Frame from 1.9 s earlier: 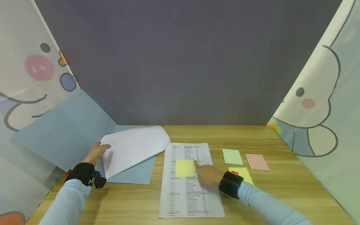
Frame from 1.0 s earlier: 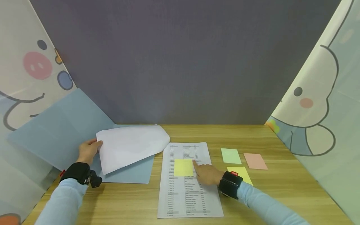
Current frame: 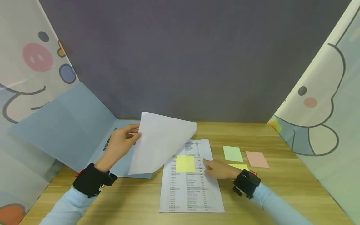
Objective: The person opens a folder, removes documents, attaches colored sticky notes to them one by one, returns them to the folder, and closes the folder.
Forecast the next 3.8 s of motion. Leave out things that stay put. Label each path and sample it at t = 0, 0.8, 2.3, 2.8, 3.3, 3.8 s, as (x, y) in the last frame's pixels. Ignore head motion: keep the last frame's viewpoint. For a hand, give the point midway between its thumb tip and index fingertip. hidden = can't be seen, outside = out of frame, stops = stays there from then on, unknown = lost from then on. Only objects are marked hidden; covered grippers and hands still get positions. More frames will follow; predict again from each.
stapled printed document with sticky notes: (184, 166) (189, 174) (186, 174) (186, 174) (187, 173) (189, 171)
left hand: (137, 132) (185, 180) (172, 188) (172, 190) (172, 191) (169, 187)
right hand: (204, 168) (218, 167) (217, 169) (210, 172) (203, 174) (205, 170)

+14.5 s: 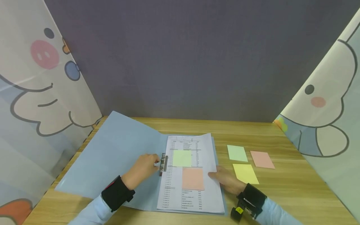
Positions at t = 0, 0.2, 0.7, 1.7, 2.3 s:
left hand: (157, 169) (156, 172) (156, 179) (158, 185) (157, 185)

